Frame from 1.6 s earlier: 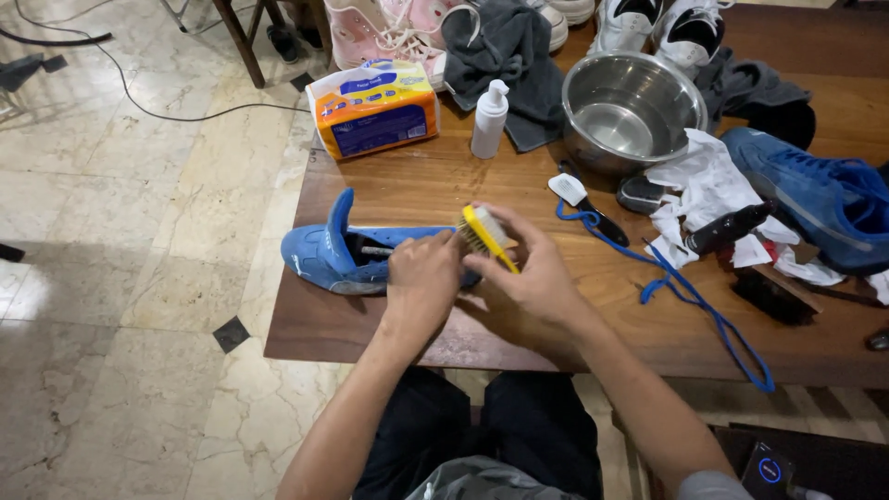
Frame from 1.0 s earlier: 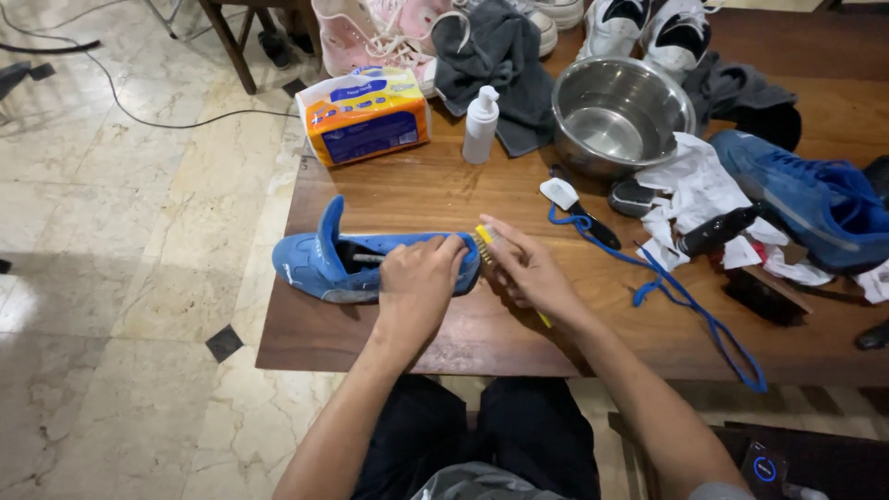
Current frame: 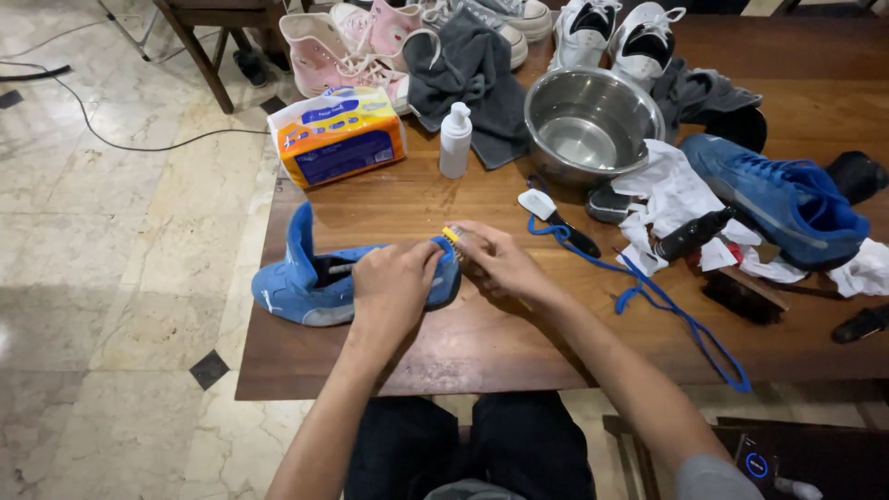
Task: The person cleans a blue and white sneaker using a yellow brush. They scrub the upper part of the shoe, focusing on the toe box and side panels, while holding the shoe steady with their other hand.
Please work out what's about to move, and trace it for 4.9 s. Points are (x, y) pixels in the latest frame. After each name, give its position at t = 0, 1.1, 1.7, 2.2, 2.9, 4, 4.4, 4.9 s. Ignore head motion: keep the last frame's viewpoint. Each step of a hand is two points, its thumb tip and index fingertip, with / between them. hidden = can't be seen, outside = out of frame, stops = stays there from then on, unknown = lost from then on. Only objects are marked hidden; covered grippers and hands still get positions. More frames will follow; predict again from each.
right hand: (459, 240)/(446, 224) (464, 231)/(452, 207) (460, 239)/(448, 223) (464, 236)/(452, 214) (465, 242)/(453, 222) (463, 245)/(450, 224) (470, 229)/(461, 203) (464, 242)/(455, 223)

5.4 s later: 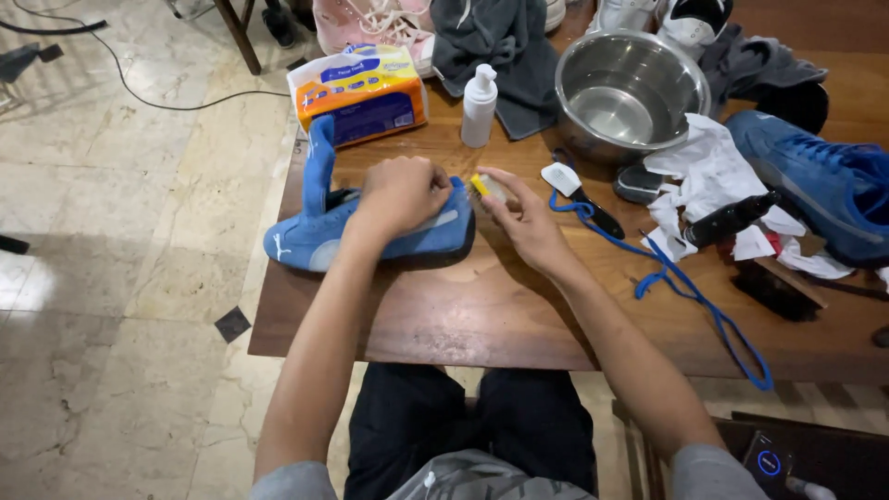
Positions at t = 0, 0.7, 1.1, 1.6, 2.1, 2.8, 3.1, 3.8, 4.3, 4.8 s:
yellow scrub brush: (492, 193) (500, 186) (479, 202) (501, 188) (477, 199) (483, 187) (497, 186) (488, 188) (495, 184) (474, 197)
right hand: (482, 199)/(481, 168) (490, 201)/(488, 164) (471, 220)/(464, 185) (490, 201)/(486, 163) (481, 213)/(465, 184) (487, 211)/(476, 178) (501, 205)/(491, 174) (505, 205)/(484, 178) (500, 204)/(489, 173) (482, 218)/(469, 188)

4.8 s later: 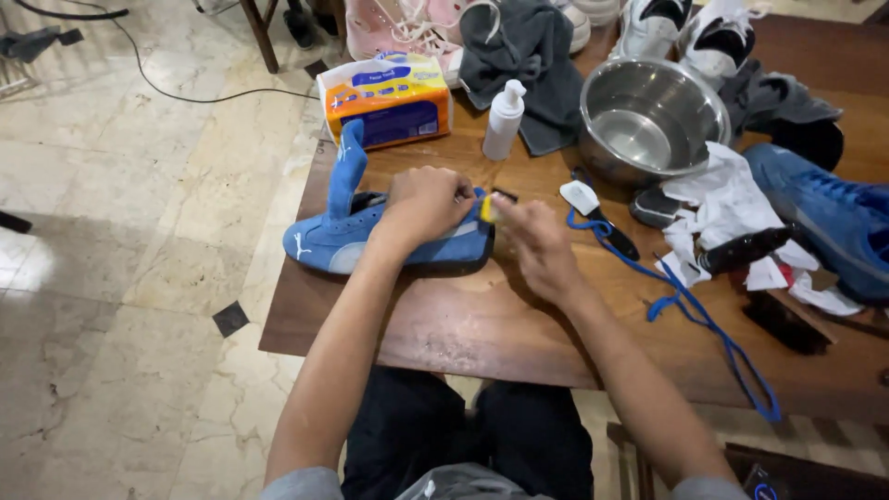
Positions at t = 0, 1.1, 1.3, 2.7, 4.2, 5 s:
yellow scrub brush: (497, 208) (503, 203) (494, 214) (507, 195) (499, 203) (519, 186)
right hand: (503, 229)/(494, 199) (510, 223)/(501, 190) (506, 237)/(491, 207) (522, 211)/(504, 183) (515, 224)/(499, 190) (526, 208)/(514, 173)

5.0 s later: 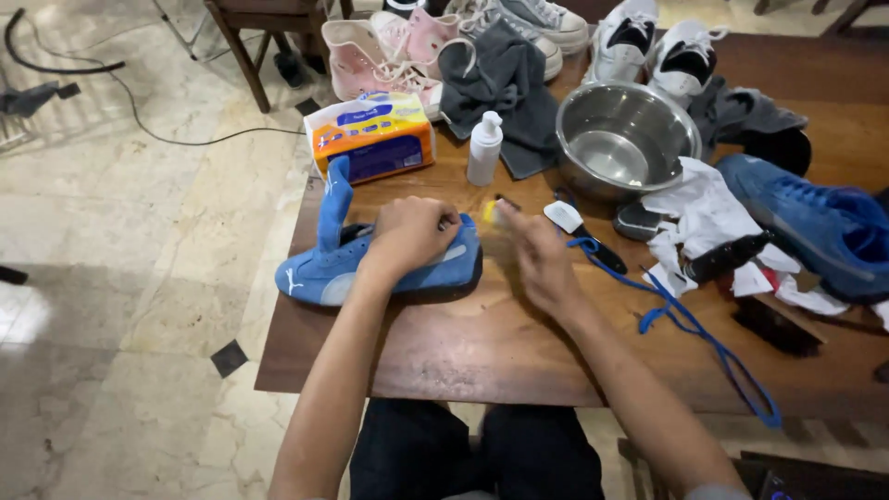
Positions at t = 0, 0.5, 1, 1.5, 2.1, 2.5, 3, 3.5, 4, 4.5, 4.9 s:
yellow scrub brush: (500, 212) (496, 216) (481, 228) (510, 207) (508, 213) (492, 221) (497, 216) (485, 239) (519, 216) (494, 228) (501, 230)
right hand: (509, 233)/(494, 200) (508, 238)/(497, 207) (496, 250)/(482, 222) (517, 229)/(511, 195) (515, 232)/(512, 203) (506, 243)/(499, 221) (505, 236)/(504, 207) (495, 252)/(491, 226) (522, 229)/(521, 203) (504, 243)/(501, 219) (505, 245)/(503, 220)

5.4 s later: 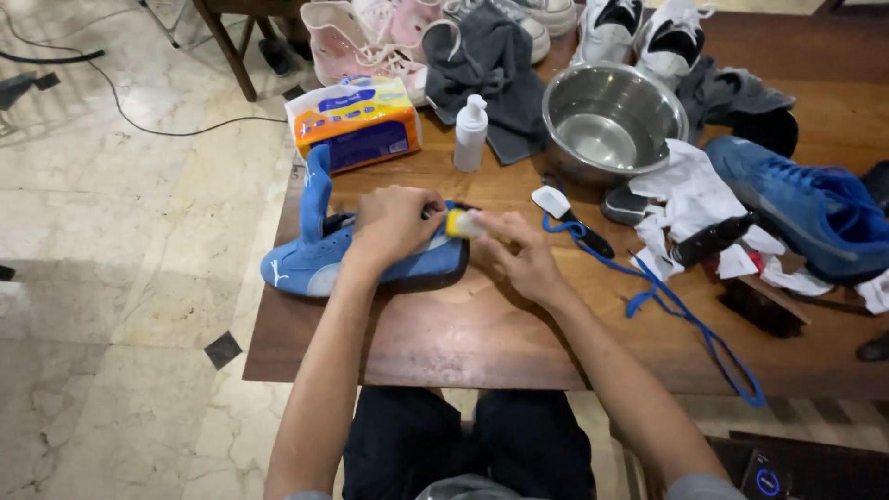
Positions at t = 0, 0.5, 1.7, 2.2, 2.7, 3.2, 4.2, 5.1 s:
yellow scrub brush: (469, 224) (493, 205) (493, 204) (464, 229) (501, 201) (473, 216) (487, 202) (503, 200)
right hand: (476, 242)/(474, 214) (493, 220)/(493, 192) (495, 221)/(496, 194) (471, 243)/(471, 218) (502, 216)/(504, 187) (485, 235)/(484, 208) (494, 220)/(495, 189) (498, 222)/(524, 175)

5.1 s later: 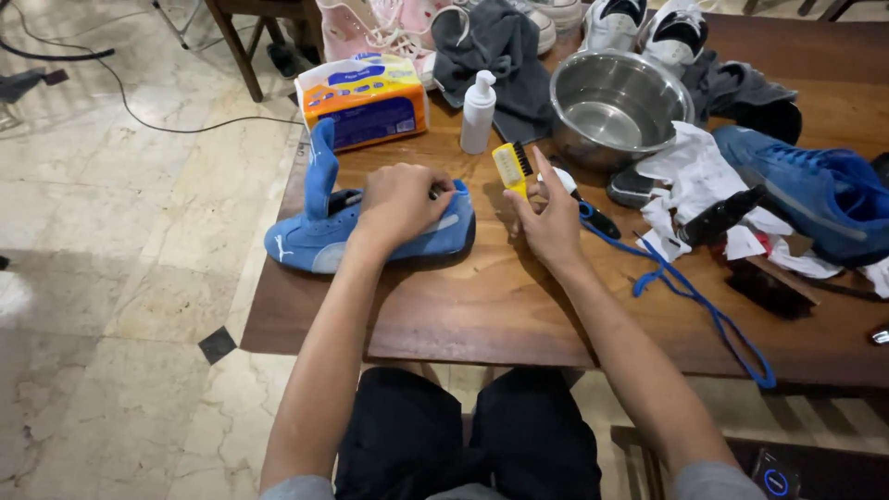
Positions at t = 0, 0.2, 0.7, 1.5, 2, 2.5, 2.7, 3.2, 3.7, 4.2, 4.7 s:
blue and white sneaker without laces: (368, 233) (367, 241) (363, 248) (362, 263) (363, 262) (365, 264) (369, 263) (368, 261) (365, 254) stops
yellow scrub brush: (514, 171) (509, 180) (489, 194) (491, 239) (500, 239) (492, 236) (484, 234) (490, 205) (508, 168) (500, 210) (489, 224)
left hand: (450, 194)/(448, 190) (450, 206)/(451, 200) (456, 222)/(453, 216) (465, 257)/(461, 249) (466, 264)/(459, 259) (465, 269)/(460, 265) (466, 273)/(465, 268) (463, 272)/(462, 266) (481, 251)/(458, 246) (474, 245)/(463, 241) (472, 248)/(463, 244)
right hand: (508, 193)/(536, 145) (502, 201)/(525, 155) (490, 206)/(495, 179) (502, 260)/(505, 247) (506, 264)/(513, 246) (503, 248)/(508, 228) (494, 251)/(493, 227) (501, 227)/(500, 213) (507, 191)/(504, 188) (515, 201)/(490, 216) (503, 186)/(487, 219)

